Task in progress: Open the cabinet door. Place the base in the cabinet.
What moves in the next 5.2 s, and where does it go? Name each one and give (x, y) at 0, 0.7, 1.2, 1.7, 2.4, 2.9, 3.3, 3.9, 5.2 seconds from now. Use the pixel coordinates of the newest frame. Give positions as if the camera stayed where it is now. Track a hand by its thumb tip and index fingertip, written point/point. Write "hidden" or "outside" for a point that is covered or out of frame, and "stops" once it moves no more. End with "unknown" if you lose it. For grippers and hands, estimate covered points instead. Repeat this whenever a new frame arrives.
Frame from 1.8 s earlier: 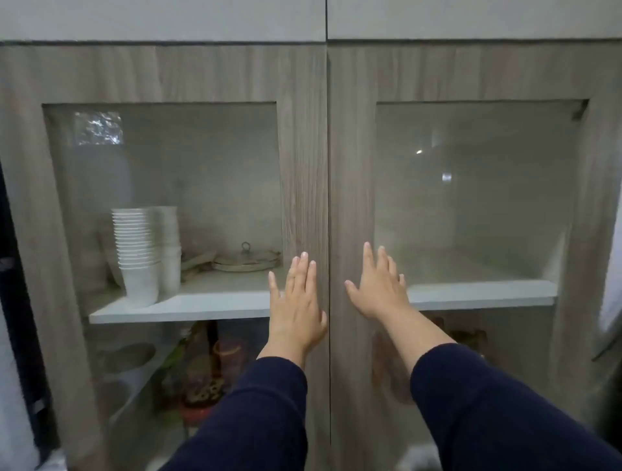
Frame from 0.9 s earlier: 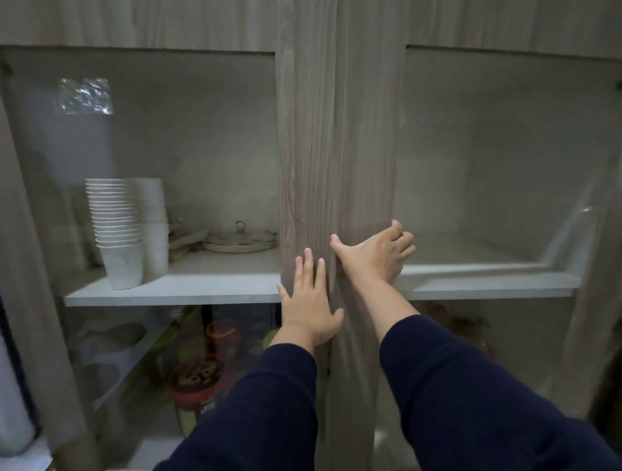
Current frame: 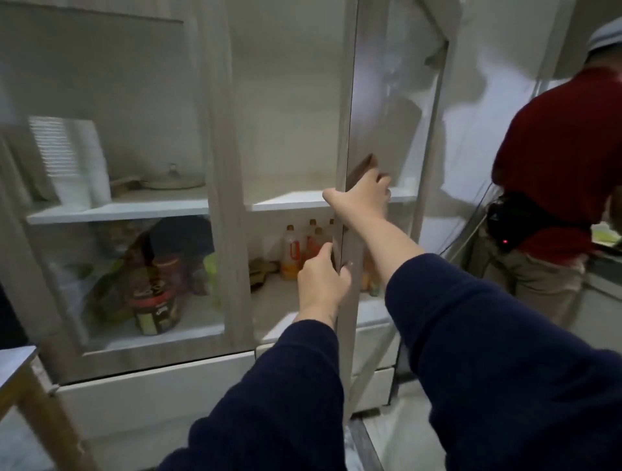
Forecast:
wood-framed glass cabinet door: (391, 180) (483, 194) (506, 199) (458, 193) stops
left hand: (348, 261)/(329, 239) (611, 344)/(586, 311) outside (453, 270)/(449, 249) (219, 243)/(220, 221) (12, 335)/(15, 316) outside outside outside
right hand: (332, 192)/(373, 168) outside/(612, 225) outside (505, 255)/(497, 241) (255, 236)/(250, 230) (82, 298)/(73, 298) (5, 353)/outside outside outside

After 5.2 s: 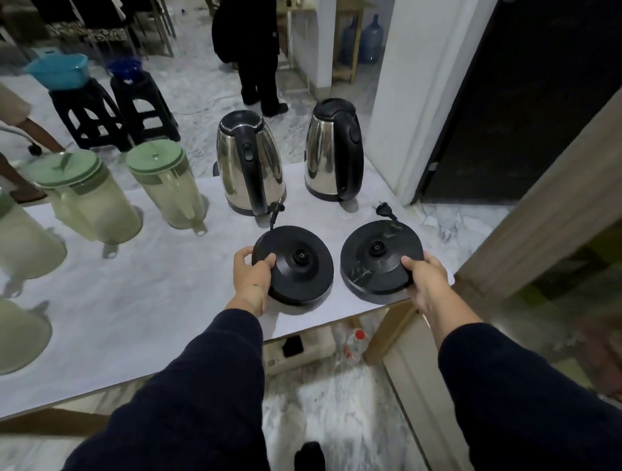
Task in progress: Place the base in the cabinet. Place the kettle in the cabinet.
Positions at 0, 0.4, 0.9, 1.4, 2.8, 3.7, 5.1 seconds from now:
black round kettle base: (294, 263) (319, 238) outside hidden hidden hidden hidden
dark round kettle base with tape marks: (381, 256) (487, 235) hidden hidden hidden hidden hidden
left hand: (274, 256)/(260, 248) (285, 213)/(268, 193) (494, 297)/(464, 226) unknown
right hand: (401, 261)/(406, 250) (522, 240)/(538, 219) unknown

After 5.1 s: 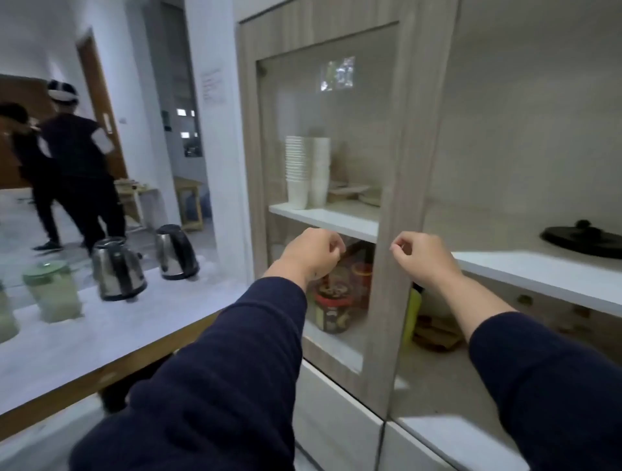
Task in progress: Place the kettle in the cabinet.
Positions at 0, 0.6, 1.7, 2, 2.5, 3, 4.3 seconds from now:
steel kettle with silver-rimmed lid: (119, 269) (119, 269) (114, 258) (113, 256) (121, 237) (124, 223) (378, 218)
steel kettle with black lid: (176, 253) (176, 253) (167, 245) (165, 244) (176, 231) (188, 216) (618, 245)
left hand: (333, 247)/(343, 253) (77, 294)/(93, 292) (129, 267)/(125, 270) (127, 261)/(125, 266) (131, 242)/(130, 245) (135, 228)/(133, 231) (393, 231)/(387, 233)
right hand: (394, 244)/(392, 253) (162, 279)/(160, 284) (178, 253)/(185, 250) (175, 246)/(176, 244) (188, 233)/(189, 231) (204, 215)/(204, 215) outside

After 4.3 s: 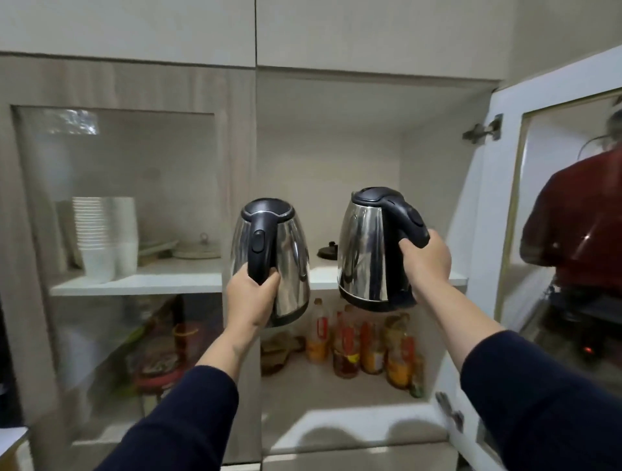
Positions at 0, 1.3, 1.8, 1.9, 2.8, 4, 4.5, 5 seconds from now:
steel kettle with silver-rimmed lid: (269, 262) (345, 210) (352, 212) (352, 214) (358, 216) (351, 221) stops
steel kettle with black lid: (378, 250) (391, 216) (388, 220) (388, 219) (395, 218) stops
left hand: (276, 270)/(276, 272) (338, 216)/(337, 222) (335, 215)/(334, 219) (336, 213)/(331, 214) (328, 233)/(312, 219) (330, 259)/(328, 256) (216, 340)/(216, 337) unknown
right hand: (407, 238)/(409, 234) (401, 205)/(404, 207) (390, 204)/(396, 206) (386, 204)/(391, 208) (376, 225)/(386, 216) (363, 262)/(361, 254) (256, 323)/(243, 323) outside

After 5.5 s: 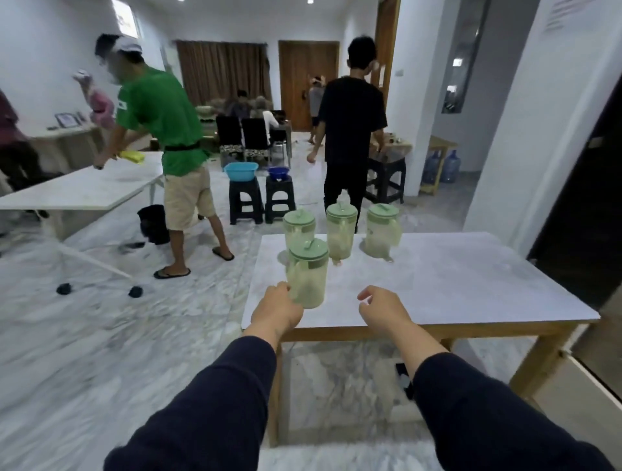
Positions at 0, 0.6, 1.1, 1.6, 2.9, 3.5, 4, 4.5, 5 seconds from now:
green lidded plastic pitcher: (307, 273) (311, 261) (311, 257) (329, 265) hidden hidden hidden hidden hidden
green lidded plastic pitcher: (341, 231) (341, 231) (343, 230) (382, 244) hidden hidden hidden hidden hidden
left hand: (300, 299)/(290, 287) (305, 263)/(299, 273) (305, 261)/(296, 274) (326, 252)/(322, 266) unknown
right hand: (366, 304)/(358, 297) (345, 240)/(353, 237) (342, 227)/(348, 230) (385, 236)/(388, 240) unknown

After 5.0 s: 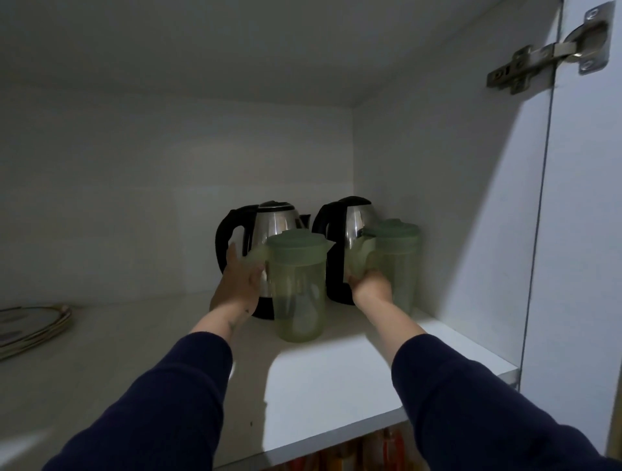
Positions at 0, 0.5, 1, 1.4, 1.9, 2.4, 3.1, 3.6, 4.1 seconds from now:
green lidded plastic pitcher: (297, 285) (288, 272) stops
left hand: (261, 262)/(232, 238) (231, 336)/(229, 333) unknown
right hand: (349, 271)/(356, 279) (327, 322)/(329, 322) outside unknown

